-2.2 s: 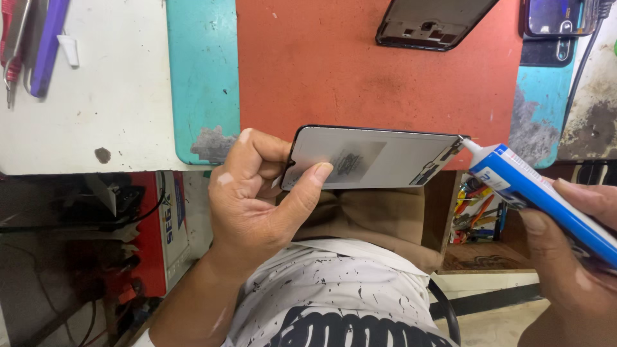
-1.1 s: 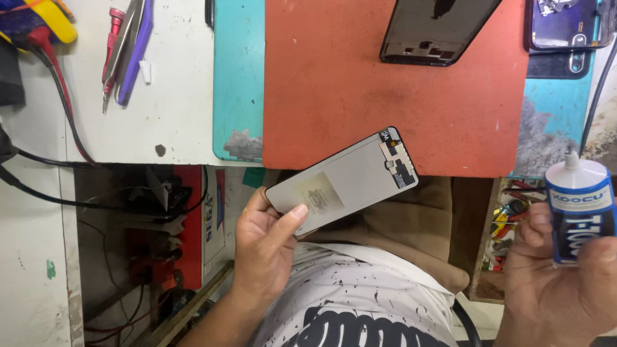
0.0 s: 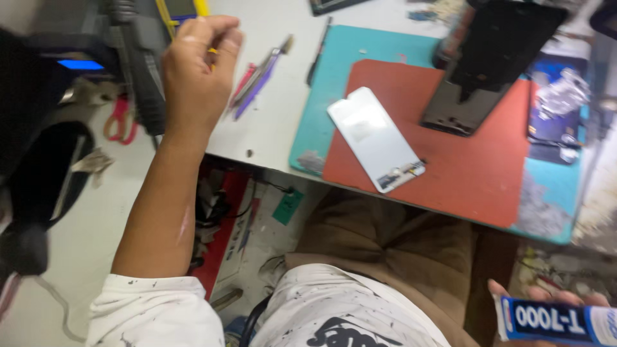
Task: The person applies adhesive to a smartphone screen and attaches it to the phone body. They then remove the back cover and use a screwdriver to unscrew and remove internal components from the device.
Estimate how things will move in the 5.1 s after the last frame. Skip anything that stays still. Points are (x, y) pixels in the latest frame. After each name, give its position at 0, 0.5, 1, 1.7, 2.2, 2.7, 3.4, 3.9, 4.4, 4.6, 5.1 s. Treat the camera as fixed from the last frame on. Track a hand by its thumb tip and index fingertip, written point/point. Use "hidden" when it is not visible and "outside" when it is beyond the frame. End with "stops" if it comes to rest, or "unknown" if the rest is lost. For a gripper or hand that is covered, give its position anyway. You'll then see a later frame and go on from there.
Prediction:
blue and white T-7000 glue tube: (557, 319) (493, 264) (440, 258) (440, 262) (445, 263) (445, 265) (448, 266) (447, 267) (433, 268) (428, 274) (228, 129)
small white glue cap: hidden hidden (426, 226) (426, 233) (424, 238) (426, 240) (420, 235) (416, 232) (310, 154) (276, 130) (207, 79)
left hand: (237, 38)/(236, 32) (256, 100)/(255, 92) (419, 224)/(433, 217) (419, 228)/(428, 224) (417, 233)/(426, 228) (417, 236)/(428, 229) (421, 243)/(401, 238) (417, 238)/(416, 229) (408, 251)/(383, 244) (392, 279)/(417, 247) (224, 103)/(206, 73)
right hand: (607, 328)/(595, 307) (471, 289)/(498, 254) (430, 284)/(463, 249) (429, 286)/(462, 254) (434, 284)/(469, 256) (434, 284)/(469, 256) (450, 278)/(474, 266) (439, 282)/(470, 261) (432, 282)/(456, 262) (420, 293)/(445, 256) (516, 143)/(600, 88)

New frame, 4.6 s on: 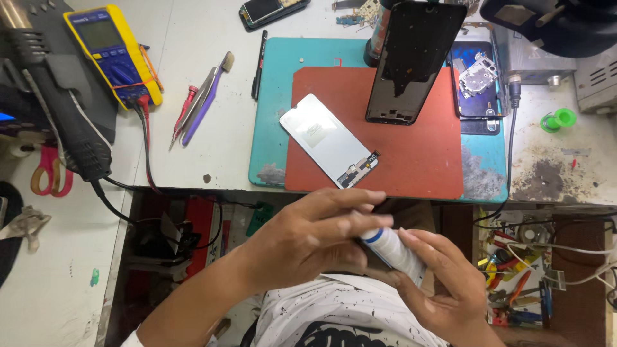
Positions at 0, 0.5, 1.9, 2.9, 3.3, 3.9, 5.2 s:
phone screen panel with silver back: (328, 141) (328, 141) (341, 131) (327, 178) (316, 174) (313, 178) (388, 190)
blue and white T-7000 glue tube: (393, 251) (176, 147) (216, 135) stops
small white glue cap: (226, 140) (143, 99) (230, 97) stops
phone body with battery: (413, 64) (413, 64) (482, 195) (489, 194) (494, 186) (515, 202) (451, 194)
left hand: (360, 261)/(377, 225) (167, 121)/(142, 93) (334, 126)/(330, 105) (264, 174)/(336, 155) (277, 176)/(334, 153) (288, 183)/(339, 154) (391, 238)/(394, 170)
right hand: (391, 271)/(406, 232) (445, 119)/(498, 63) (530, 210)/(468, 174) (555, 217)/(507, 165) (536, 190)/(494, 166) (556, 170)/(489, 158) (473, 234)/(525, 150)

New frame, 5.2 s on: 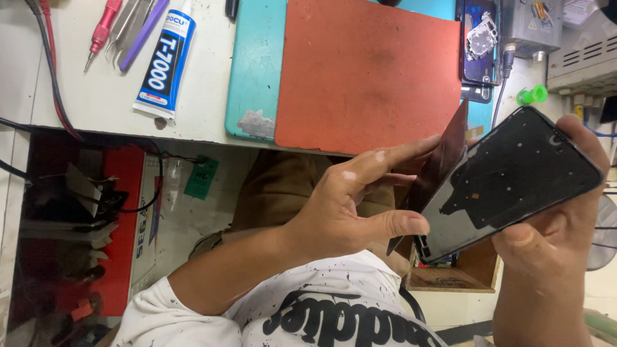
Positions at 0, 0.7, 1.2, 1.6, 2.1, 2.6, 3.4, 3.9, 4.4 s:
phone screen panel with silver back: (431, 173) (495, 181) (502, 195) (510, 202) (507, 203) (503, 204) (506, 195) (474, 206) (455, 226)
phone body with battery: (506, 185) (513, 184) (507, 200) (512, 206) (509, 207) (505, 206) (506, 197) (474, 207) (455, 223)
left hand: (423, 231)/(424, 145) (476, 250)/(469, 143) (485, 261)/(492, 142) (492, 265)/(507, 145) (489, 266)/(500, 151) (482, 261)/(504, 146) (400, 161)/(418, 199) (404, 195)/(402, 194) (391, 232)/(394, 202)
right hand: (507, 227)/(563, 137) (496, 234)/(585, 144) (515, 246)/(527, 147) (525, 248)/(538, 154) (520, 254)/(537, 156) (510, 246)/(531, 154) (552, 244)/(537, 168) (520, 264)/(525, 182) (508, 247)/(479, 225)

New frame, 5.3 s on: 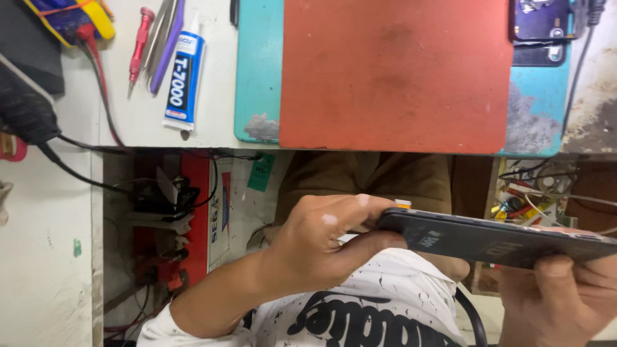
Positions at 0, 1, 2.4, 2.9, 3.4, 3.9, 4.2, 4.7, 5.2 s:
phone screen panel with silver back: (494, 241) (435, 212) hidden hidden hidden hidden hidden hidden hidden
phone body with battery: (494, 234) (416, 210) (402, 97) (398, 110) (385, 109) stops
left hand: (398, 241)/(403, 207) (369, 215)/(370, 197) (366, 131)/(400, 96) (382, 161)/(392, 102) (409, 180)/(419, 99) (415, 180)/(438, 93) (411, 180)/(438, 94) (331, 161)/(321, 74) (347, 165)/(332, 88)
right hand: (552, 259)/(539, 242) (498, 220)/(484, 205) (432, 116)/(433, 116) (470, 158)/(487, 130) (483, 94)/(467, 79) (475, 106)/(456, 79) (466, 114)/(457, 81) (460, 125)/(460, 93) (376, 110)/(348, 86)

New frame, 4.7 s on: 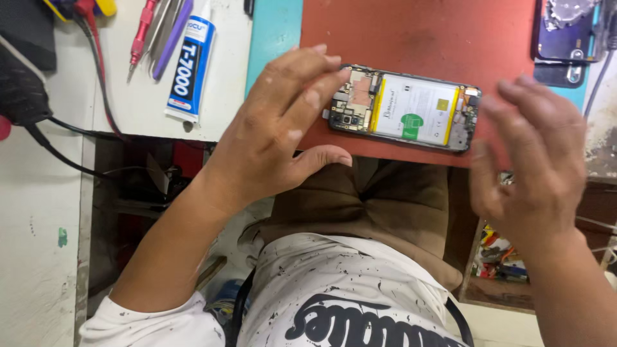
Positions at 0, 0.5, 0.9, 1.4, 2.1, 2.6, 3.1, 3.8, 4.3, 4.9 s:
black plastic phone rim frame: (571, 27) (571, 27) (571, 27) (571, 27) outside (425, 111) (390, 7) stops
silver metal motherboard shield: (569, 11) (569, 11) (569, 11) (569, 11) (569, 11) (569, 11) (590, 14) (586, 38) (610, 49) (543, 26)
small black loudspeaker module: hidden hidden hidden hidden hidden hidden hidden hidden outside (447, 162)
left hand: (353, 167)/(351, 76) (367, 171)/(358, 90) (368, 173)/(357, 95) (379, 157)/(383, 102) (565, 95)/(616, 84) (318, 116)/(331, 118) (273, 1)/outside outside outside (415, 151)/(421, 135)
right hand: (485, 135)/(489, 103) (400, 115)/(374, 89) (406, 116)/(370, 86) (446, 160)/(445, 125) outside outside (577, 63)/outside (593, 67)/outside outside (562, 34)/(593, 3)

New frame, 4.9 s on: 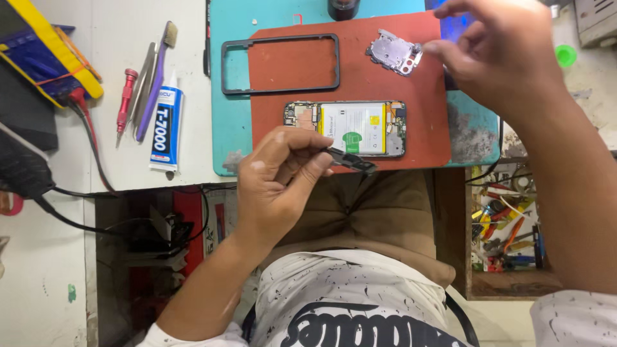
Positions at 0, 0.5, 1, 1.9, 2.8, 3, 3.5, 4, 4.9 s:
small black loudspeaker module: (351, 161) (416, 121) (431, 104) (404, 178) (395, 204) (396, 209) (396, 226) (398, 130) (397, 129)
left hand: (325, 157)/(324, 144) (389, 113)/(383, 111) (379, 43)/(359, 65) (395, 187)/(397, 167) (387, 214)/(377, 217) (387, 220)/(370, 226) (382, 234)/(381, 228) (401, 124)/(395, 105) (397, 131)/(398, 103)
right hand: (433, 47)/(447, 21) (432, 133)/(431, 143) (450, 114)/(448, 121) (437, 169)/(448, 160) (413, 203)/(440, 198) (406, 204)/(432, 201) (400, 222)/(433, 224) (428, 181)/(449, 180) (402, 181)/(400, 155)

